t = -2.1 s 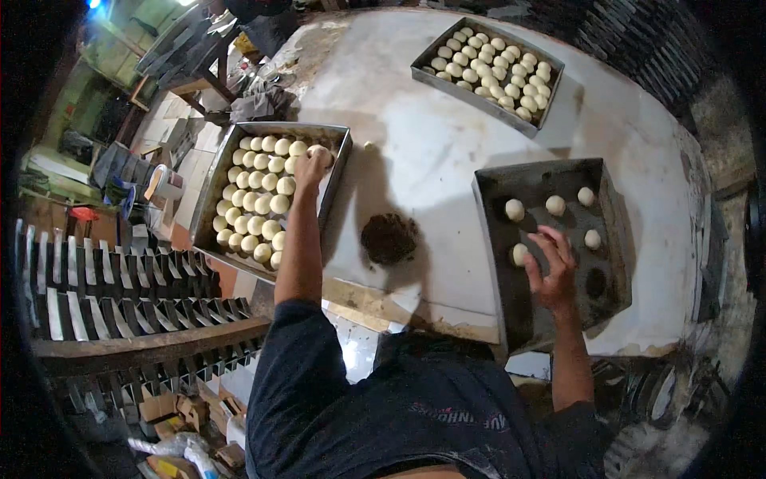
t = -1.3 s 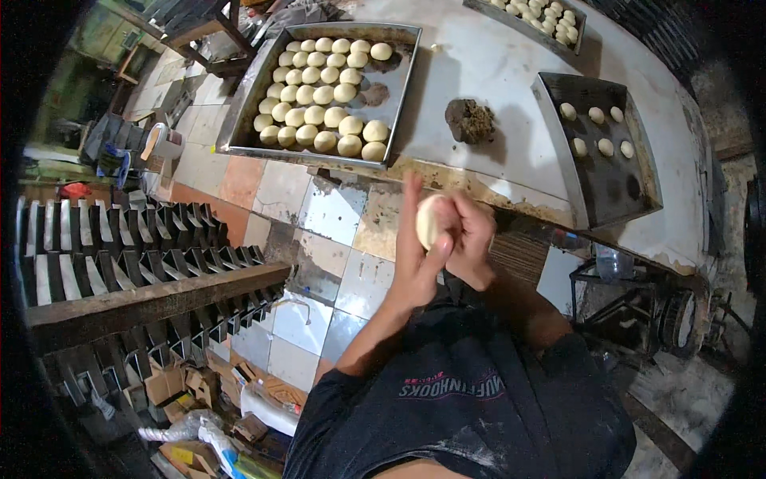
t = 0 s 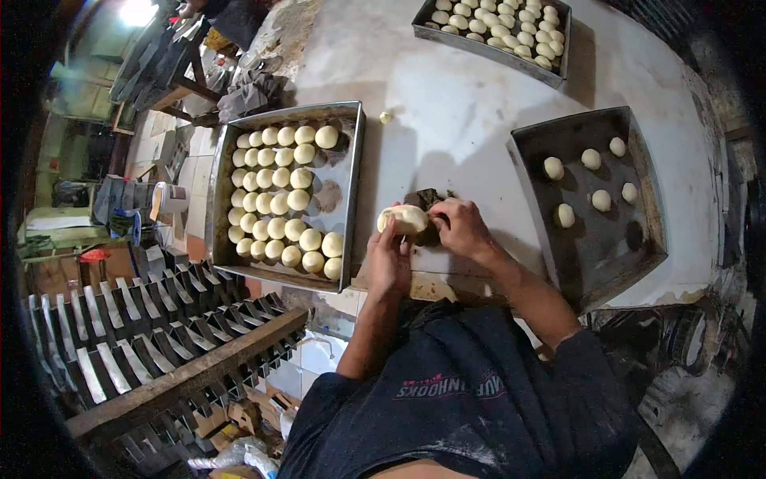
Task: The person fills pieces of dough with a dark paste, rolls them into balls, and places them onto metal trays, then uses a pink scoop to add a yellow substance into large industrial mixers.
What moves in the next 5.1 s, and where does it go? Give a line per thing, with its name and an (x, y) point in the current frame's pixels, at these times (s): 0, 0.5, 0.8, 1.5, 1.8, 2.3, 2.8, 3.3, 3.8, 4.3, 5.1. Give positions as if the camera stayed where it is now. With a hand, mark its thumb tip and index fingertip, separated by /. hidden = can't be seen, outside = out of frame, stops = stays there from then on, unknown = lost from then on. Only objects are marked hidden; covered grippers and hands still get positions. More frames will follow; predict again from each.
pale dough ball: (403, 219) (391, 243) (351, 304) (343, 409) (422, 353) (579, 230) (562, 230) (603, 244) stops
pale dough ball: (327, 137) (327, 137) (327, 137) (327, 137) (327, 137) (327, 137) (327, 137) (327, 137) (320, 139) (373, 368) (382, 292)
small piece of dark paste: (436, 220) (417, 227) hidden hidden hidden hidden hidden hidden hidden hidden hidden
left hand: (393, 221)/(405, 210) (386, 236)/(395, 221) (367, 292)/(369, 266) (355, 412)/(353, 379) (443, 341)/(431, 326) (582, 260)/(560, 205) (570, 243)/(565, 233) (455, 168)/(448, 158) (334, 136)/(323, 146) (392, 363)/(379, 321) (372, 284)/(390, 273)
right hand: (436, 224)/(431, 213) (427, 225)/(416, 218) (383, 302)/(364, 292) (361, 404)/(365, 389) (435, 367)/(437, 352) (569, 266)/(584, 243) (595, 241)/(600, 220) (591, 253)/(607, 231) (570, 253)/(576, 231) (389, 373)/(384, 348) (399, 246)/(396, 241)

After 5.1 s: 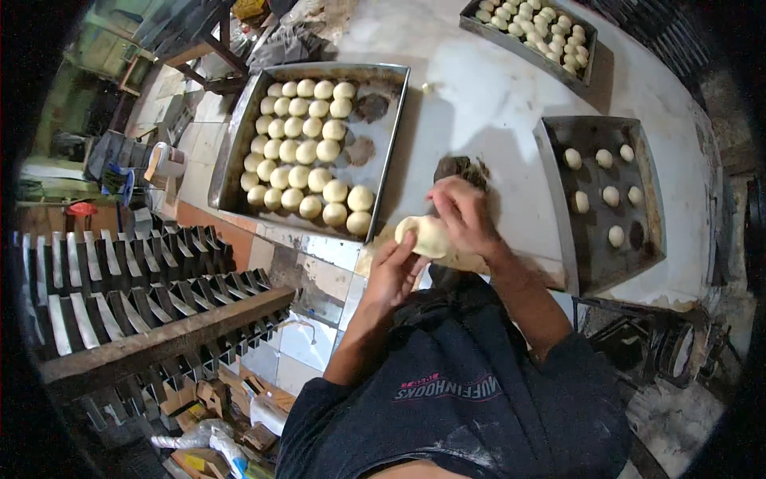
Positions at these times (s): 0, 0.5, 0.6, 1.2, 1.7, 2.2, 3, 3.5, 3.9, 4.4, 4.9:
pale dough ball: (423, 236) (425, 184) (429, 177) (409, 195) (338, 367) (362, 392) (548, 247) (572, 243) (588, 240) stops
pale dough ball: (360, 199) (360, 199) (360, 199) (360, 199) (360, 199) (360, 199) (360, 199) (360, 199) (351, 197) (426, 309) (428, 281)
small piece of dark paste: hidden (470, 167) (465, 163) (410, 190) hidden hidden hidden hidden hidden hidden hidden
left hand: (408, 231)/(424, 225) (416, 185)/(419, 171) (422, 178)/(423, 166) (419, 211)/(397, 182) (354, 372)/(343, 339) (347, 411)/(381, 367) (560, 251)/(551, 247) (533, 268)/(537, 251) (353, 196)/(343, 192) (428, 320)/(406, 276) (431, 278)/(427, 247)
right hand: (441, 195)/(437, 191) (467, 171)/(461, 165) (468, 166)/(460, 164) (421, 202)/(426, 186) (360, 361)/(362, 344) (384, 391)/(383, 382) (600, 265)/(603, 246) (574, 267)/(582, 233) (584, 238)/(591, 219) (427, 315)/(427, 294) (436, 256)/(431, 251)

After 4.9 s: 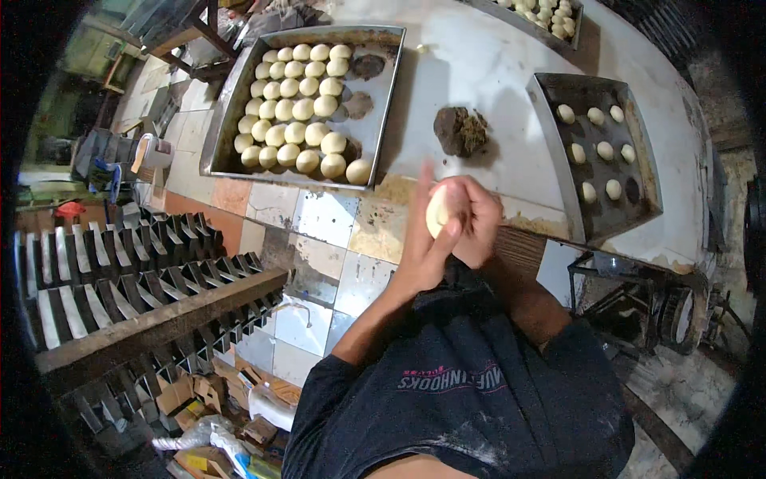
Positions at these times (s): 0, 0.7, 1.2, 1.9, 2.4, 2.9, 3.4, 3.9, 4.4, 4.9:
pale dough ball: (440, 211) (431, 130) (452, 121) (358, 230) (375, 303) (605, 223) (615, 186) (634, 185) stops
small piece of dark paste: hidden hidden (460, 113) (357, 222) hidden hidden hidden hidden hidden hidden
left hand: (444, 206)/(436, 179) (420, 126)/(430, 122) (453, 125)/(453, 118) (372, 254)/(337, 204) (411, 302)/(385, 280) (620, 246)/(612, 216) (632, 199)/(623, 193) (606, 215)/(605, 194) (432, 152)/(427, 143) (486, 129)/(482, 118)
right hand: (447, 184)/(441, 182) (465, 132)/(464, 128) (476, 123)/(468, 110) (381, 240)/(383, 226) (392, 324)/(394, 301) (614, 255)/(627, 223) (651, 210)/(652, 193) (636, 186)/(634, 180) (531, 136)/(529, 131) (501, 135)/(500, 130)

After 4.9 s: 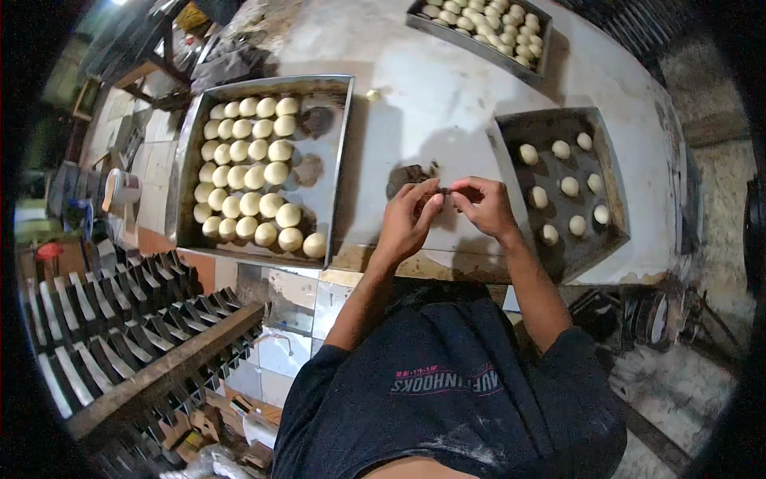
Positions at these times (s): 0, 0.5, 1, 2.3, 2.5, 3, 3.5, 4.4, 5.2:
left hand: (438, 200)/(435, 185) (522, 224)/(519, 227) (448, 242)/(454, 223) (392, 443)/(399, 438) (415, 444)/(416, 442) (415, 453)/(417, 450) outside outside outside
right hand: (456, 195)/(455, 189) (536, 229)/(538, 221) (538, 227)/(541, 206) (276, 446)/(272, 448) outside (339, 465)/(337, 462) outside outside outside

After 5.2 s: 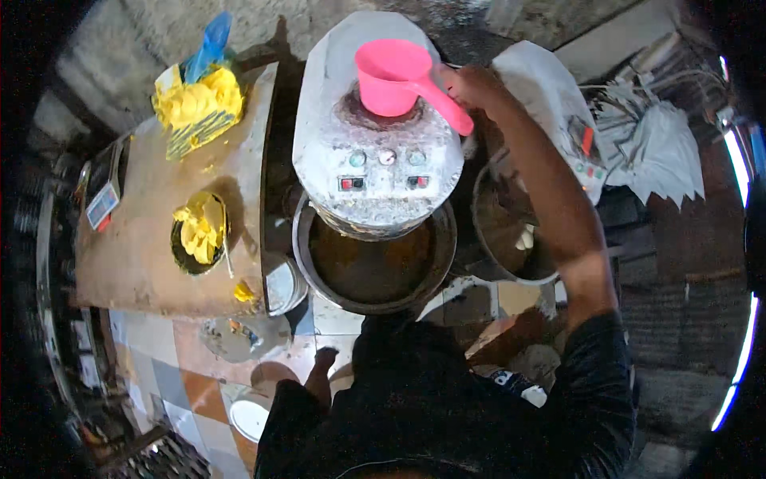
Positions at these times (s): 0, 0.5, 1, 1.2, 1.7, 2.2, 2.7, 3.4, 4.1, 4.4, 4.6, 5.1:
pink plastic scoop: (396, 78) (509, 123) (553, 239) (551, 255) (528, 265) (522, 265) stops
left hand: (339, 350)/(339, 348) (372, 360)/(371, 359) (433, 356)/(428, 353) (426, 352)/(425, 353) (432, 357)/(430, 358) (437, 354)/(435, 353) (441, 353)/(434, 355) (449, 349)/(443, 350) (449, 348)/(445, 349) (447, 348)/(442, 351) (441, 349)/(438, 350) (438, 348)/(433, 352)
right hand: (432, 78)/(452, 82) (522, 121)/(518, 146) (567, 250)/(559, 261) (564, 265)/(556, 268) (544, 281)/(539, 277) (538, 280)/(535, 274) (540, 284)/(536, 281) (536, 286)/(531, 281) (533, 286)/(528, 280) (537, 281)/(532, 280) (538, 282)/(535, 271) (536, 281)/(530, 273)

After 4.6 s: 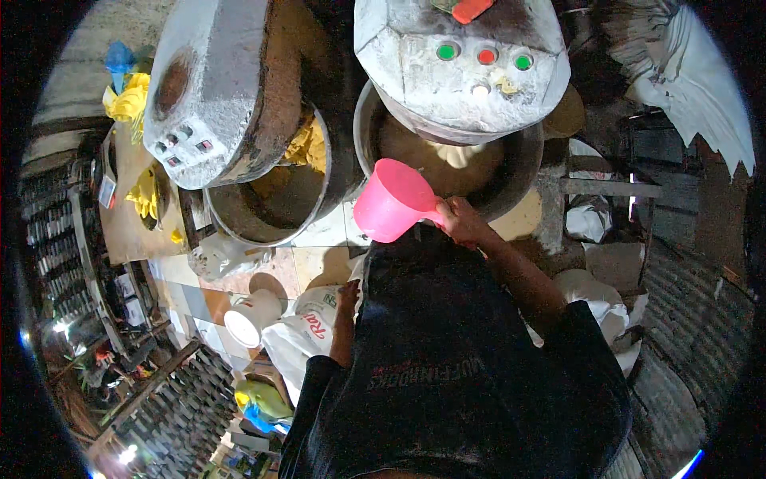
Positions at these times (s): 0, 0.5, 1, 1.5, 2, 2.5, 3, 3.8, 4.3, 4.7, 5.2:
pink plastic scoop: (394, 201) (393, 200) (392, 204) (391, 206) (388, 206) (385, 205) (381, 208) (328, 180) (167, 69) (212, 1) hidden
left hand: (356, 277)/(358, 277) (360, 275)/(361, 276) (362, 276)/(363, 276) (360, 274)/(361, 272) (362, 274)/(364, 274) (361, 273)/(361, 275) (368, 281)/(364, 279) (352, 285)/(354, 284) (317, 312)/(321, 310) (273, 301)/(281, 299) (242, 319)/(249, 315)
right hand: (433, 222)/(433, 205) (433, 220)/(434, 205) (433, 216)/(434, 217) (434, 223)/(434, 219) (431, 203)/(438, 230) (428, 225)/(423, 206) (424, 215)/(426, 227) (372, 187)/(386, 183) (182, 72)/(202, 66) unknown

